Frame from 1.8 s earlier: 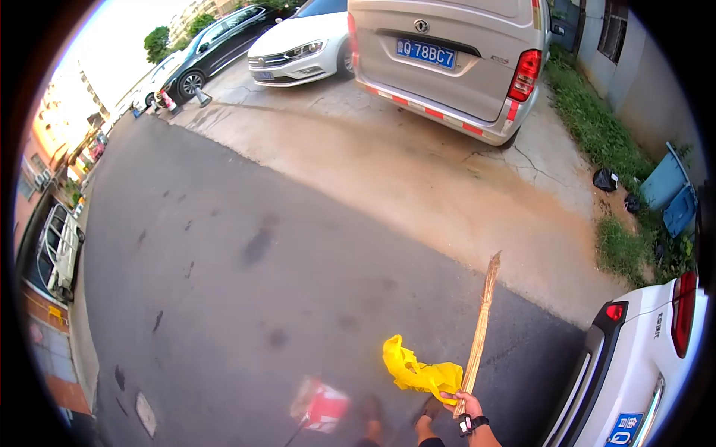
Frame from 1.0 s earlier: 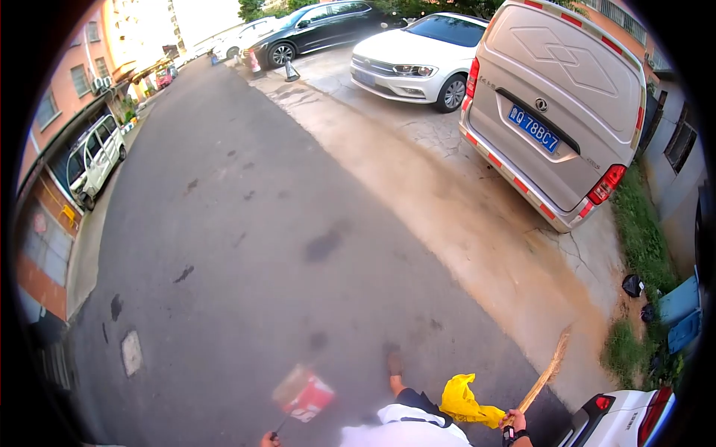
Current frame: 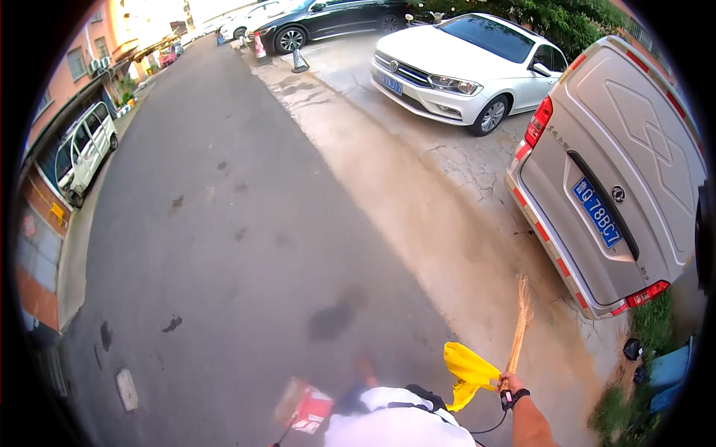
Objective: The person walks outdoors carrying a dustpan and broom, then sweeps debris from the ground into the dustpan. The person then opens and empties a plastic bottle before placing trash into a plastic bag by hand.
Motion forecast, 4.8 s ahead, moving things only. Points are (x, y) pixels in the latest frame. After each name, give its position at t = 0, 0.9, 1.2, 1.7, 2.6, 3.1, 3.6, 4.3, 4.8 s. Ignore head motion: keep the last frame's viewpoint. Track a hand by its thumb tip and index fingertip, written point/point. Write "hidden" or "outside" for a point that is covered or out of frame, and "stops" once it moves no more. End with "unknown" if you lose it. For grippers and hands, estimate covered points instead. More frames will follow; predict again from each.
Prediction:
straw broom: (519, 333) (433, 163) (412, 141) (396, 108) (385, 97) (394, 104) (369, 87) (365, 82) (350, 81)
red and white long-handled dustpan: (304, 407) (280, 165) (284, 133) (299, 94) (341, 64) (348, 62) (342, 65) (337, 63) (334, 62)
yellow plastic bag: (469, 372) (417, 229) (399, 187) (381, 144) (369, 123) (370, 130) stops
left hand: (268, 437)/(275, 444) (245, 189)/(247, 194) (256, 147)/(257, 150) (272, 100)/(271, 103) (323, 64)/(320, 64) (337, 61)/(334, 60) (330, 61)/(327, 60) stops
right hand: (501, 368)/(501, 370) (434, 194)/(436, 196) (409, 161)/(412, 163) (389, 118)/(390, 121) (373, 99)/(373, 101) (385, 108)/(386, 108) (363, 90)/(364, 91) (361, 86)/(365, 88) (351, 81)/(355, 84)

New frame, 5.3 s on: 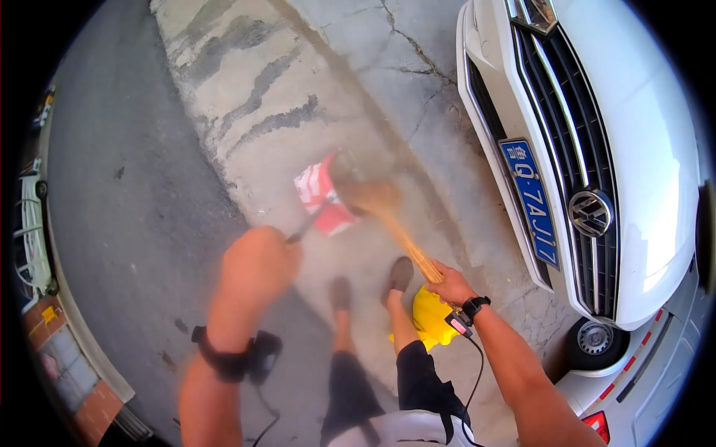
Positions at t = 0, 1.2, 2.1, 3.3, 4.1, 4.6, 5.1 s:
straw broom: (393, 226) (356, 230) (346, 215) hidden hidden (392, 235) (287, 293)
red and white long-handled dustpan: (332, 194) (264, 245) (242, 284) hidden hidden (242, 284) (219, 300)
left hand: (289, 248)/(271, 260) (249, 305)/(242, 318) (235, 361)/(235, 373) unknown
right hand: (429, 285)/(432, 259) (398, 270)/(395, 254) (368, 264)/(370, 259) unknown

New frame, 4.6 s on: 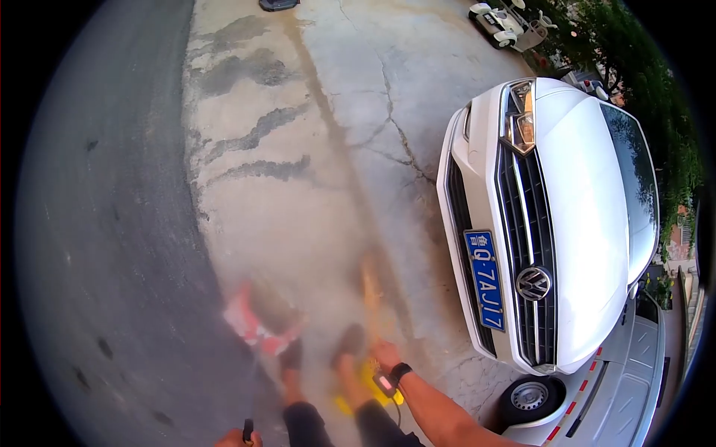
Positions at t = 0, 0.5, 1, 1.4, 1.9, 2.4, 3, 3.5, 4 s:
straw broom: (371, 299) (309, 334) (426, 202) (447, 132) (453, 78) (444, 93) (435, 81) (445, 95) (431, 63)
red and white long-handled dustpan: (264, 317) (256, 329) (336, 117) (397, 20) (431, 21) (438, 36) (436, 32) (422, 26) (432, 30)
left hand: (257, 435)/(247, 441) (238, 427)/(223, 431) (258, 201)/(219, 214) (362, 22)/(341, 19) (414, 19)/(403, 15) (425, 29)/(417, 24) (423, 27)/(415, 23) (416, 27)/(405, 26) (415, 22)/(402, 22)
right hand: (367, 355)/(367, 350) (372, 400)/(359, 391) (435, 278)/(433, 268) (460, 191)/(458, 188) (459, 103)/(461, 105) (444, 108)/(442, 111) (441, 95)/(438, 98) (440, 109)/(438, 112) (457, 88)/(449, 95)

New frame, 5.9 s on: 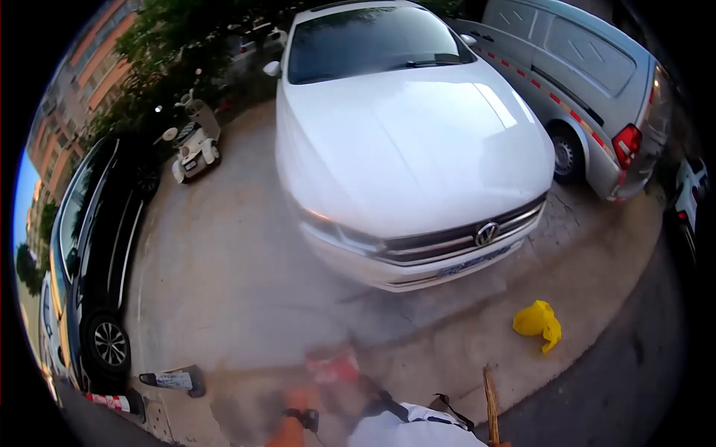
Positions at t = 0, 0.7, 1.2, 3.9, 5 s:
straw broom: hidden (568, 352) (612, 312) hidden (213, 280)
red and white long-handled dustpan: hidden (428, 363) (499, 315) hidden outside
yellow plastic bag: (538, 324) (538, 324) (538, 324) hidden (310, 366)

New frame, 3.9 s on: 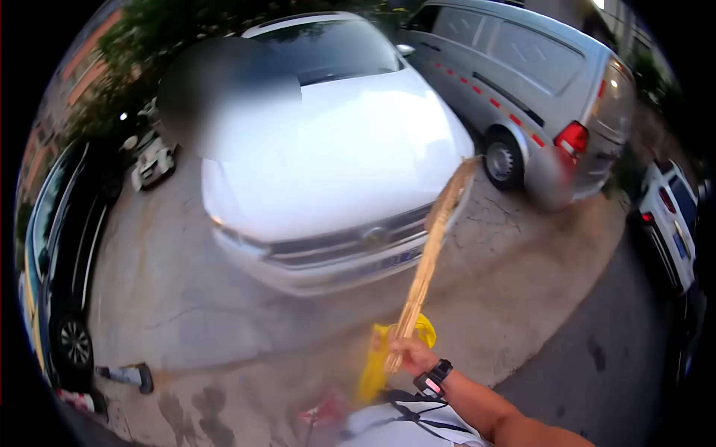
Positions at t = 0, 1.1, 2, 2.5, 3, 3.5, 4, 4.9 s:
straw broom: hidden (132, 274) hidden hidden (176, 210) (182, 179) (196, 155) (205, 115)
red and white long-handled dustpan: hidden outside hidden hidden (118, 254) (125, 211) (136, 176) (163, 122)
yellow plastic bag: hidden (201, 351) hidden hidden (174, 244) (175, 211) (189, 179) (200, 130)

